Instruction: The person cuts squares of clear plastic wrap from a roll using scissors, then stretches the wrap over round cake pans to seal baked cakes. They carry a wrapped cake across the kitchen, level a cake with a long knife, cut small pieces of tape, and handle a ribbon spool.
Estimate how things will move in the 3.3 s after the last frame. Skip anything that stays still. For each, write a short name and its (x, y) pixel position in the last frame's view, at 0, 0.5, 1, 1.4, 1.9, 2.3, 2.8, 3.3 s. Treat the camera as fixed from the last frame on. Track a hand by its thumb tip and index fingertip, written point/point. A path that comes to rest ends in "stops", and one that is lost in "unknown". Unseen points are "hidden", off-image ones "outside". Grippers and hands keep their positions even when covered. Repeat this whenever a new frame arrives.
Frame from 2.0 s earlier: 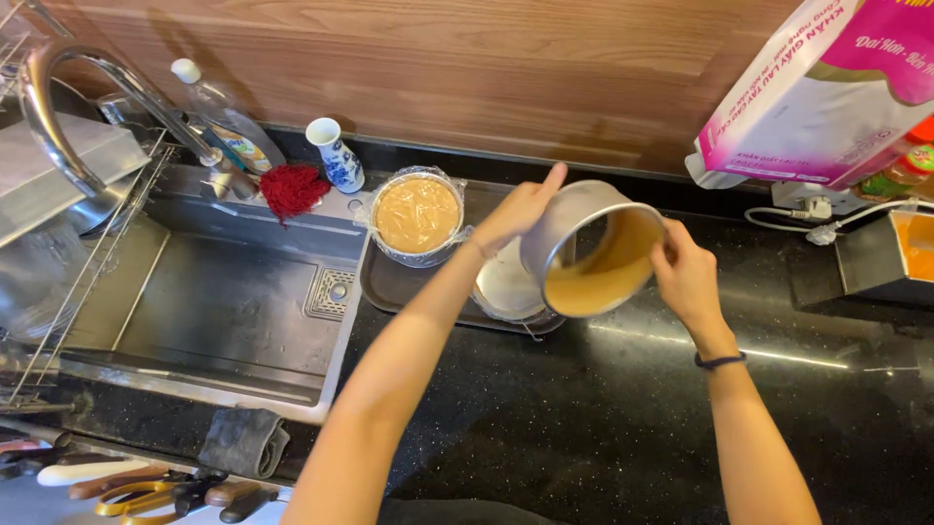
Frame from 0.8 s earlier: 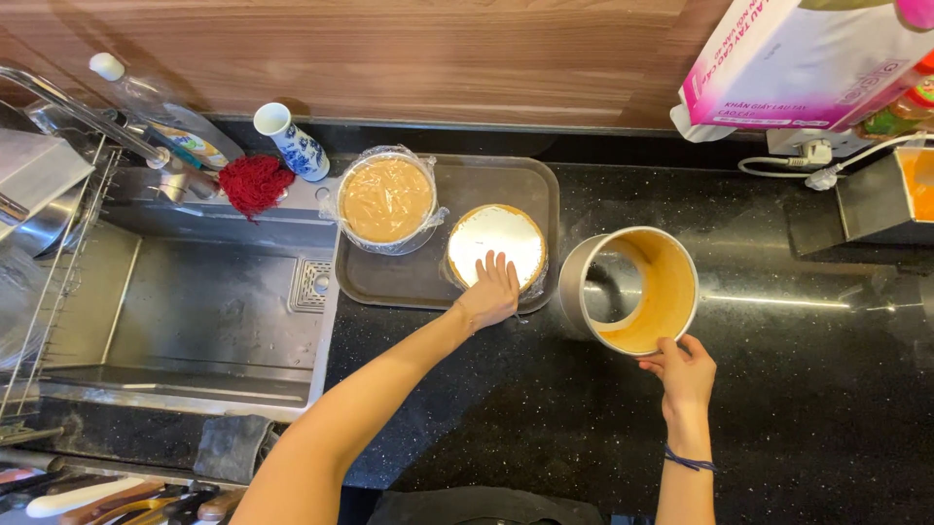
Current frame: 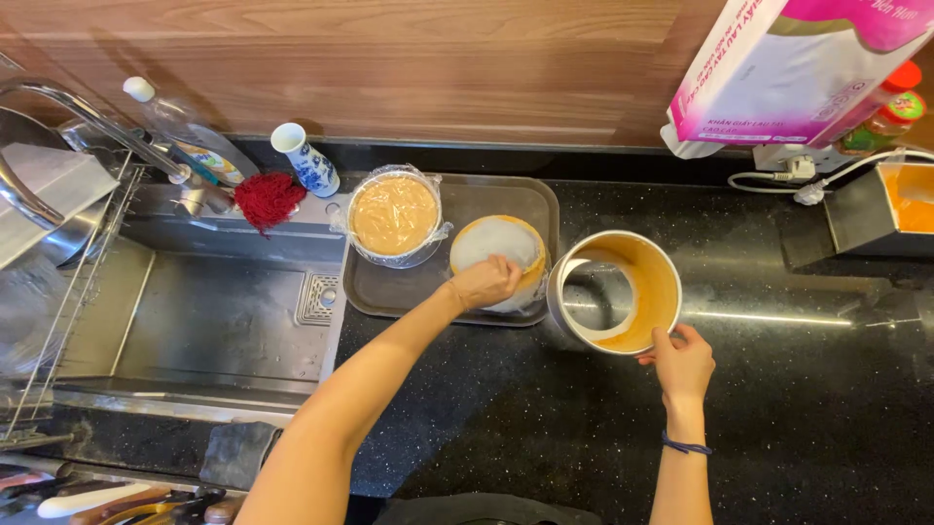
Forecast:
round metal cake pan: (616, 292) (632, 310) (635, 305) (635, 305) (635, 305) (635, 305) (631, 301) (645, 291)
round removable pan base: (495, 260) (492, 259) (490, 259) (493, 253) (506, 206) (611, 274) (630, 303) (635, 294)
left hand: (501, 276)/(502, 262) (499, 273)/(501, 261) (499, 272)/(500, 261) (507, 287)/(505, 271) (500, 242)/(494, 236) (567, 273)/(575, 281) (588, 313)/(604, 320) (437, 283)/(431, 283)
right hand: (658, 329)/(662, 324) (669, 335)/(671, 342) (576, 316)/(577, 297) (523, 314)/(521, 283) (560, 322)/(558, 289) (722, 338)/(709, 336) (682, 328)/(685, 332) (689, 323)/(685, 330)

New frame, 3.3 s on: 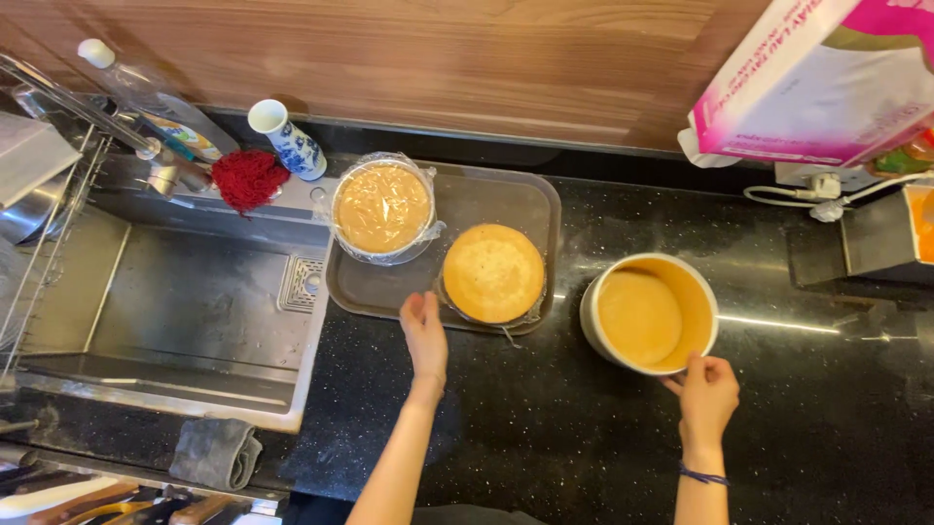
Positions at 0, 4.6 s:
round metal cake pan: (649, 314) outside
left hand: (431, 296)/(425, 294) outside

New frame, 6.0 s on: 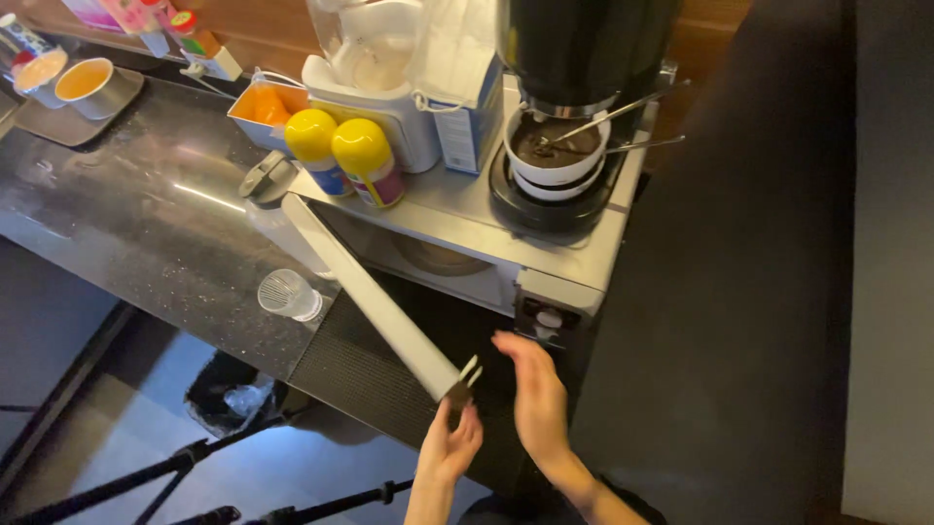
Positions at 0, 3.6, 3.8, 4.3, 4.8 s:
round metal cake pan: (45, 79) (45, 79) (45, 79) (56, 55) outside
round sponge cake on plastic wrap: (41, 70) (41, 70) (41, 70) (49, 49) outside
right hand: (522, 352)/(501, 344) outside outside (74, 67)/(84, 77) outside

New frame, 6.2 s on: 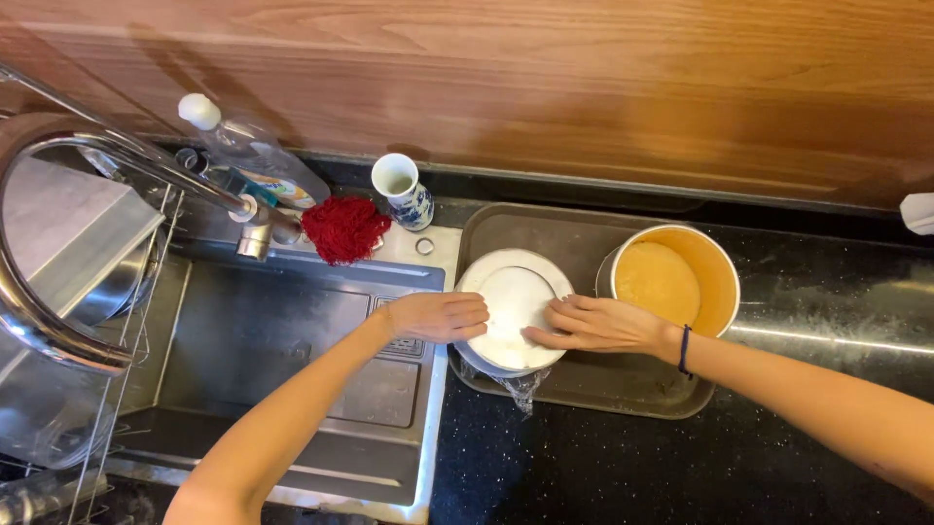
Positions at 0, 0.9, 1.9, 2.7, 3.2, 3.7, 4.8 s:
round metal cake pan: (512, 312) (518, 306) (685, 242) (689, 255) (692, 263) stops
long knife with wooden handle: hidden hidden hidden hidden outside hidden (627, 378)
left hand: (463, 329)/(482, 322) (501, 364)/(506, 333) (556, 469)/(562, 443) outside outside unknown
right hand: (567, 328)/(528, 331) (539, 268)/(552, 256) (749, 268)/(734, 263) unknown

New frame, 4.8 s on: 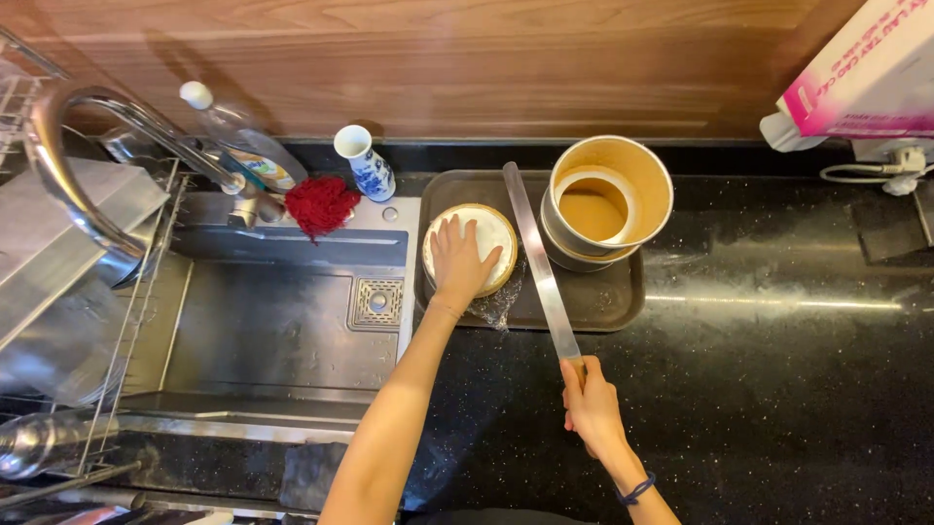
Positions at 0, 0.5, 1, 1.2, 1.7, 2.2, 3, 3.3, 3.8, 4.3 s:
round removable pan base: (471, 248) (470, 239) (471, 236) (471, 238) (472, 232) (472, 239) (465, 235) (467, 233) (448, 222) (414, 188)
round sponge cake on plastic wrap: (471, 255) (470, 246) (471, 243) (471, 243) (473, 236) (474, 245) (463, 239) stops
long knife with wooden handle: (549, 289) (542, 286) (544, 283) (549, 284) (543, 286) (542, 293) (492, 289) (491, 285) (502, 286) (652, 334)
left hand: (499, 250)/(470, 221) (512, 261)/(487, 235) (512, 263)/(494, 232) (504, 252)/(494, 232) (504, 251)/(498, 226) (455, 247)/(427, 218) (459, 251)/(420, 222) (459, 247)/(416, 223) (463, 263)/(457, 242) (370, 218)/(370, 220)
right hand: (565, 363)/(566, 370) (556, 358)/(555, 369) (555, 357)/(553, 367) (557, 357)/(555, 367) (553, 358)/(551, 368) (551, 363)/(550, 376) (501, 354)/(508, 363) (513, 347)/(525, 355) (531, 363)/(531, 372) (737, 414)/(754, 394)

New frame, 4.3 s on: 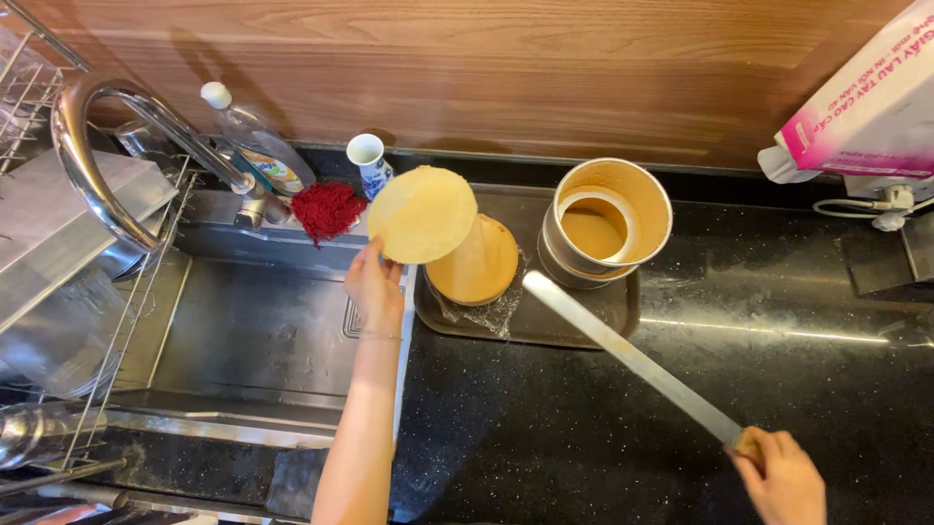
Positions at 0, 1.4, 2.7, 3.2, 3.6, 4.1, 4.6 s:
round removable pan base: (422, 214) (585, 221) (585, 221) hidden hidden hidden hidden
round sponge cake on plastic wrap: (473, 261) (461, 262) (462, 221) stops
long knife with wooden handle: (652, 372) (580, 329) (472, 423) (340, 519) stops
left hand: (375, 241)/(375, 243) (414, 268)/(442, 283) outside outside unknown
right hand: (731, 454)/(747, 434) (686, 377)/(683, 350) (578, 297)/(590, 277) unknown

